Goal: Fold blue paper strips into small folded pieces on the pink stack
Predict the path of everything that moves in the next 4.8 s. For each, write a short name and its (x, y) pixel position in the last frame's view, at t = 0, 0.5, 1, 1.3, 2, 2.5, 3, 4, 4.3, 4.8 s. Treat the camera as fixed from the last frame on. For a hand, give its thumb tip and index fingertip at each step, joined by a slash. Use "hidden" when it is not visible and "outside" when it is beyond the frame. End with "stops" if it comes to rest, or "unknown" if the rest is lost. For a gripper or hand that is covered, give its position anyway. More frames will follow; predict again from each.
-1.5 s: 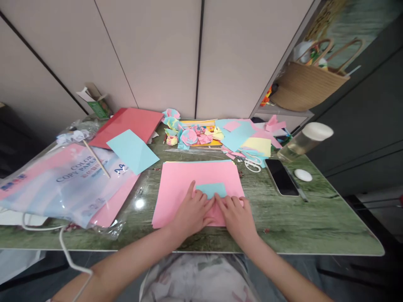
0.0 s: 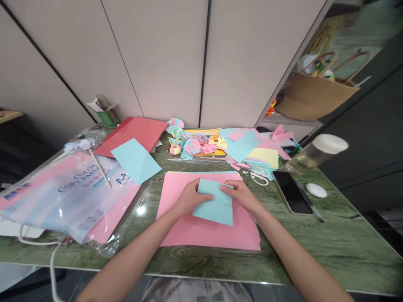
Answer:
light blue folded paper: (214, 201) (214, 194) (211, 192) (215, 210) (215, 207) (214, 208) (222, 209) (215, 213) (213, 203) (215, 218)
left hand: (213, 197)/(209, 187) (202, 187)/(210, 182) (207, 190)/(210, 187) (213, 198)/(214, 197) (208, 195)/(210, 195) (209, 198)/(211, 197) (204, 197)/(207, 198) (210, 201)/(212, 202) (205, 192)/(205, 193) (213, 201)/(214, 201)
right hand: (222, 187)/(225, 194) (226, 190)/(221, 189) (221, 195)/(216, 194) (220, 197)/(217, 196) (233, 194)/(232, 195) (220, 200)/(220, 200) (225, 193)/(225, 196) (231, 200)/(230, 202) (238, 189)/(237, 189) (219, 201)/(218, 202)

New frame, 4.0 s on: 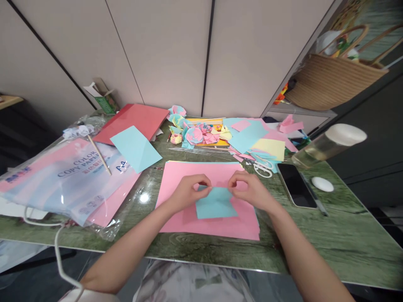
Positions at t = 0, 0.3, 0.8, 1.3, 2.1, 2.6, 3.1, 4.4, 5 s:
light blue folded paper: (215, 202) (213, 192) (214, 207) (223, 197) (217, 208) (213, 192) (212, 191) (213, 191) (220, 187)
left hand: (210, 189)/(212, 191) (206, 181)/(206, 182) (213, 190)/(214, 190) (205, 185)/(207, 186) (213, 194)/(215, 194) (206, 180)/(204, 181) (210, 185)/(210, 181) (209, 185)/(211, 182) (201, 182)/(202, 182)
right hand: (232, 190)/(231, 191) (240, 179)/(239, 179) (220, 190)/(219, 191) (229, 183)/(229, 185) (223, 193)/(222, 196) (234, 194)/(230, 185) (224, 185)/(222, 186) (221, 187)/(219, 187) (231, 181)/(230, 182)

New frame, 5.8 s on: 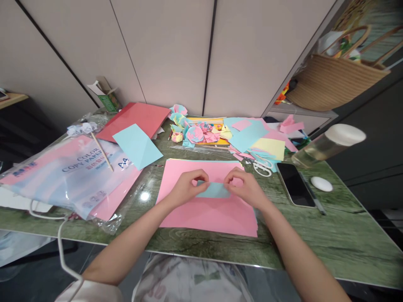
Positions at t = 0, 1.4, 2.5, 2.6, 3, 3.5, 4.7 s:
light blue folded paper: (214, 190) (210, 192) (210, 194) (210, 194) (215, 202) (213, 201) (213, 188)
left hand: (209, 184)/(209, 186) (216, 193)/(217, 176) (212, 183)/(205, 175) (212, 183)/(207, 175) (215, 190)/(213, 184) (214, 184)/(214, 185) (207, 178)/(204, 174)
right hand: (227, 186)/(226, 188) (220, 184)/(220, 174) (223, 179)/(220, 171) (222, 179)/(218, 175) (219, 180)/(217, 181) (217, 182)/(216, 183) (224, 175)/(228, 180)

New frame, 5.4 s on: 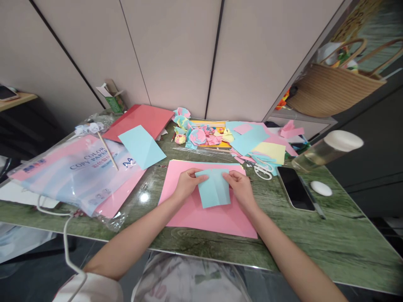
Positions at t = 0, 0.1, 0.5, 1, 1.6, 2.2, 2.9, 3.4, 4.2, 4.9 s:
light blue folded paper: (213, 188) (214, 185) (217, 181) (220, 180) (220, 181) (221, 178) (215, 169) (221, 166) (232, 161) (221, 181)
small light blue paper strip: hidden hidden hidden hidden hidden hidden hidden (202, 166) (200, 165) (214, 205)
left hand: (208, 177)/(205, 173) (208, 176)/(204, 169) (210, 179)/(211, 171) (216, 186)/(214, 168) (217, 186)/(214, 168) (214, 183)/(211, 165) (212, 181)/(212, 170) (213, 183)/(211, 167) (210, 180)/(208, 164) (214, 195)/(218, 170)
right hand: (225, 176)/(227, 182) (224, 177)/(225, 181) (227, 175)/(229, 179) (232, 173)/(236, 180) (232, 173)/(235, 180) (232, 171)/(235, 178) (226, 178)/(225, 179) (226, 176)/(228, 181) (235, 172)/(237, 176) (231, 178)/(229, 173)

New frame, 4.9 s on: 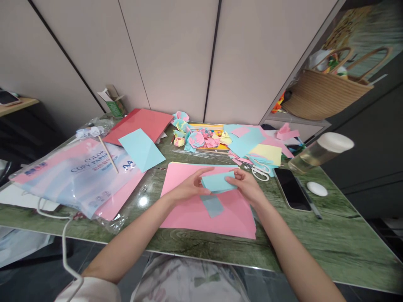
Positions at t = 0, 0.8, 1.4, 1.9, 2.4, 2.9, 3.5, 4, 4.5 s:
light blue folded paper: (219, 182) (219, 195) (212, 196) (214, 200) (213, 200) (215, 202) (214, 204) (214, 207) (213, 208)
left hand: (212, 195)/(216, 171) (204, 174)/(208, 181) (208, 182)/(206, 182) (212, 186)/(212, 184) (213, 187)/(213, 180) (213, 186)/(214, 182) (213, 187)/(213, 187) stops
right hand: (228, 179)/(227, 175) (221, 185)/(221, 187) (220, 183)/(222, 186) (220, 183)/(219, 184) (220, 183)/(220, 185) (220, 183)/(222, 187) (217, 186)/(218, 189) stops

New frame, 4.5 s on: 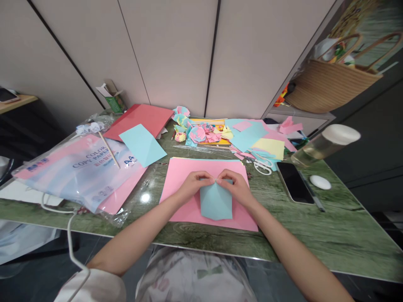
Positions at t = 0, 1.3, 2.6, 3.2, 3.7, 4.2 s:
light blue folded paper: (216, 201) (214, 186) (215, 188) (223, 176) (221, 198) (213, 203)
left hand: (215, 182)/(214, 182) (209, 181)/(213, 181) (213, 182)/(213, 182) (210, 175)/(210, 176) (214, 182)/(214, 178) (210, 190)/(214, 184)
right hand: (219, 180)/(219, 183) (221, 182)/(219, 182) (221, 182)/(220, 182) (240, 167)/(233, 170) (220, 184)/(214, 175) (220, 185)/(218, 181)

